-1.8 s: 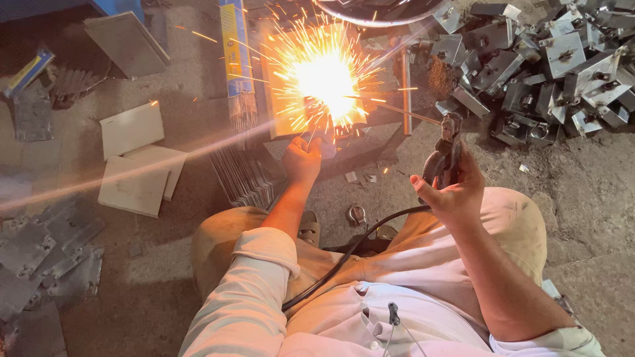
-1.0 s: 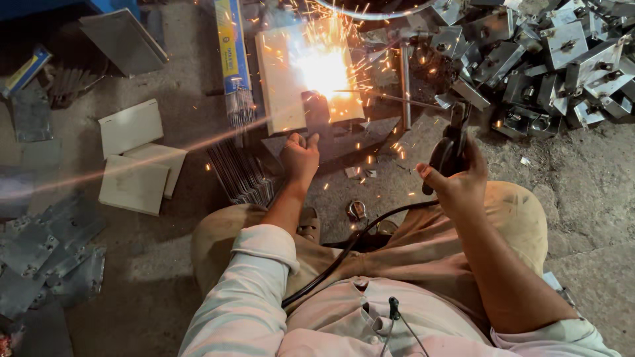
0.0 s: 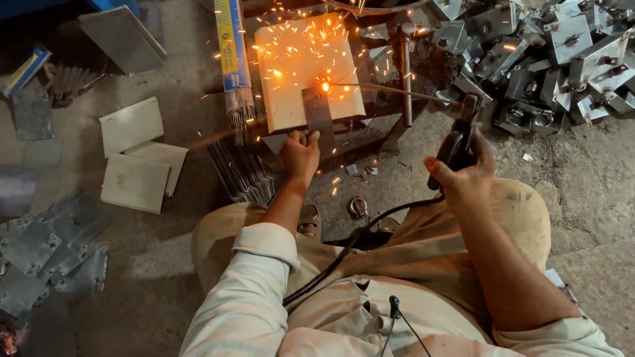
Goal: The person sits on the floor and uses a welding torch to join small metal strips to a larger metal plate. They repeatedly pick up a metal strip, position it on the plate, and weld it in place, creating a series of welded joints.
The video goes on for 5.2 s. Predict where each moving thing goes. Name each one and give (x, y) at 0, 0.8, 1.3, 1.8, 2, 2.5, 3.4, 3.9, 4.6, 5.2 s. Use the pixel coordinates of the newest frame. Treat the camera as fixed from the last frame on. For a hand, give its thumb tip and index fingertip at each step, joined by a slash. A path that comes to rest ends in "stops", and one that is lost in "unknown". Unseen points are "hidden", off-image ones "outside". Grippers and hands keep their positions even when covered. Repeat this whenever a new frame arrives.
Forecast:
black welding electrode holder with rod and cable: (457, 142) (457, 140) (459, 141) (455, 141) (468, 141) (347, 222) (289, 231) (363, 176) (297, 225) (298, 229)
left hand: (318, 133)/(304, 147) (320, 133)/(306, 143) (319, 131)/(305, 145) (320, 131)/(308, 144) (320, 130)/(309, 142) (329, 146)/(315, 160) (333, 143)/(321, 160) (333, 141)/(319, 159) (349, 167)/(339, 159) (356, 179)/(363, 148)
right hand: (428, 160)/(450, 145) (431, 160)/(451, 142) (430, 160)/(455, 140) (429, 158)/(450, 139) (439, 153)/(464, 136) (349, 246)/(353, 197) (295, 253)/(287, 208) (349, 191)/(361, 160) (303, 246)/(296, 202) (301, 249)/(299, 203)

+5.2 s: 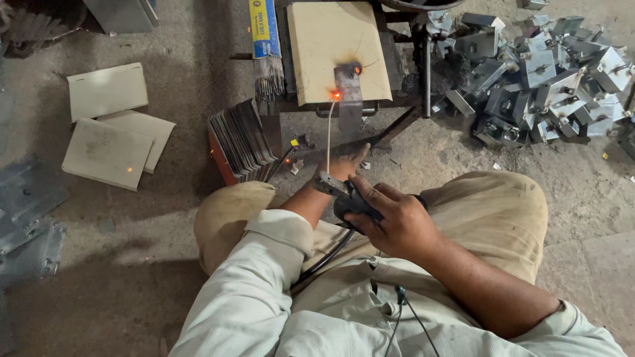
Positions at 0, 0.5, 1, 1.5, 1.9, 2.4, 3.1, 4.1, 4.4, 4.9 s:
black welding electrode holder with rod and cable: (349, 199) (349, 197) (353, 193) (353, 190) (354, 191) (359, 186) (472, 153) stops
left hand: (354, 173)/(365, 144) (350, 170)/(357, 139) (352, 171)/(356, 138) (354, 171)/(354, 139) (356, 174)/(355, 142) (341, 176)/(347, 132) (329, 177)/(329, 134) (331, 178)/(322, 137) (329, 175)/(326, 134) (325, 169)/(322, 149)
right hand: (350, 220)/(354, 174) (351, 218)/(355, 174) (354, 214)/(359, 169) (352, 211)/(355, 172) (355, 215)/(359, 170) (363, 205)/(367, 166) (449, 169)/(487, 133) (450, 165)/(470, 142) stops

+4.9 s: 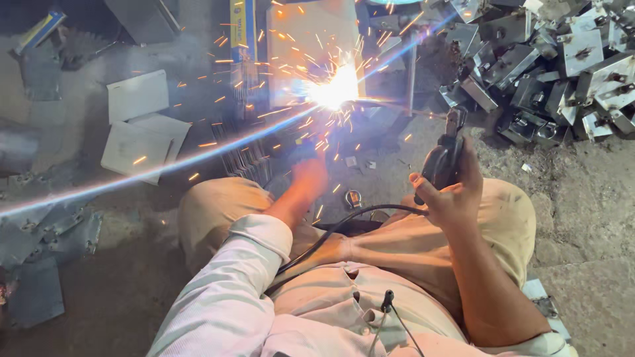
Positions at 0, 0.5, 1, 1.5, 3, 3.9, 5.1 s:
black welding electrode holder with rod and cable: (444, 157) (444, 152) (456, 149) (299, 184) (262, 162) (266, 165) (264, 158)
left hand: (323, 170)/(319, 150) (327, 176)/(316, 133) (344, 181)/(324, 142) (364, 178)/(342, 140) (312, 151)/(326, 127) (325, 149)/(336, 136) (315, 146)/(321, 137)
right hand: (417, 177)/(442, 145) (414, 174)/(437, 145) (426, 165)/(446, 141) (300, 204)/(302, 159) (264, 176)/(260, 136) (270, 179)/(266, 137) (265, 174)/(264, 134)

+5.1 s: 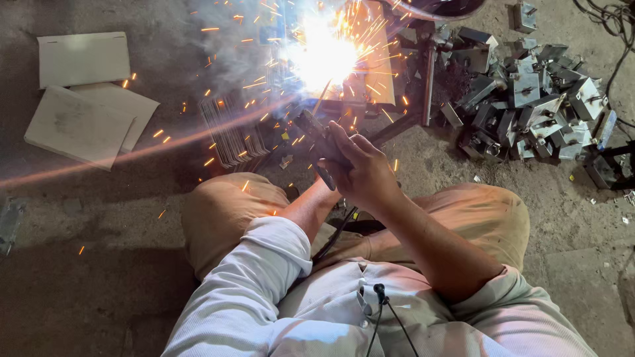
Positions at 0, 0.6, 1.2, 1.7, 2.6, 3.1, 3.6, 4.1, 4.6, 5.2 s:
black welding electrode holder with rod and cable: (325, 145) (325, 166) (324, 161) (327, 162) (328, 160) (481, 126) (442, 145) (446, 144) (438, 143) (438, 143)
left hand: (328, 141)/(336, 132) (336, 150)/(348, 142) (335, 146)/(345, 137) (336, 145)/(345, 141) (345, 151)/(344, 148) (335, 181)/(332, 140) (338, 182)/(327, 137) (333, 183)/(323, 137) (327, 186)/(313, 140) (313, 187)/(301, 146)
right hand: (322, 162)/(332, 120) (323, 184)/(330, 142) (323, 179)/(331, 139) (324, 179)/(331, 137) (323, 180)/(331, 137) (474, 128)/(489, 103) (421, 155)/(455, 131) (426, 151)/(446, 133) (417, 151)/(434, 139) (419, 151)/(440, 132)

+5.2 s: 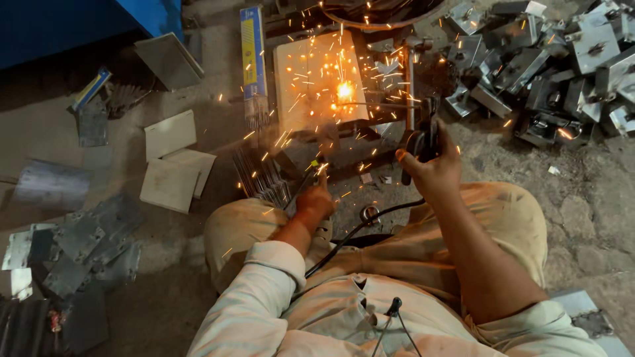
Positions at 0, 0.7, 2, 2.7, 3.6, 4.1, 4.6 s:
black welding electrode holder with rod and cable: (423, 139) (423, 140) (423, 133) (475, 125) (435, 93) (425, 102) (415, 100)
cream metal plate: (319, 80) (319, 80) (319, 80) (310, 77) (335, 87) stops
dark metal strip: (326, 121) (326, 121) hidden (317, 119) (299, 114) (295, 109) (295, 109)
left hand: (336, 203)/(319, 165) (340, 200)/(318, 162) (341, 194)/(318, 160) (311, 148)/(333, 153) (270, 138)/(282, 144) (281, 150)/(281, 142) (272, 155)/(277, 155)
right hand: (401, 153)/(424, 126) (401, 151)/(420, 130) (407, 147)/(426, 128) (501, 113)/(471, 120) (415, 124)/(446, 93) (408, 126)/(437, 94) (402, 127)/(427, 93)

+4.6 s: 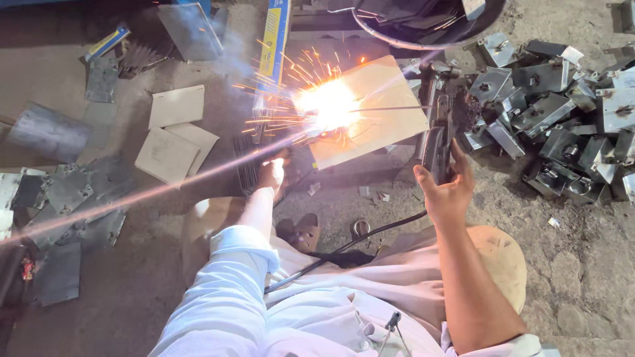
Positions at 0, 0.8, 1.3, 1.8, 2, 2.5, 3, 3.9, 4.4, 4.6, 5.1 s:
black welding electrode holder with rod and cable: (437, 144) (442, 141) (439, 143) (434, 142) (441, 142) (435, 144) (435, 145) (428, 146) (429, 144) (423, 146) (422, 147)
right hand: (417, 168)/(451, 139) (419, 166)/(458, 139) (418, 169)/(455, 140) (416, 171)/(449, 141) (417, 170)/(450, 147) (412, 171)/(449, 141) (412, 172)/(447, 141) (404, 175)/(441, 144) (405, 173)/(444, 144) (399, 174)/(437, 143) (397, 174)/(435, 143)

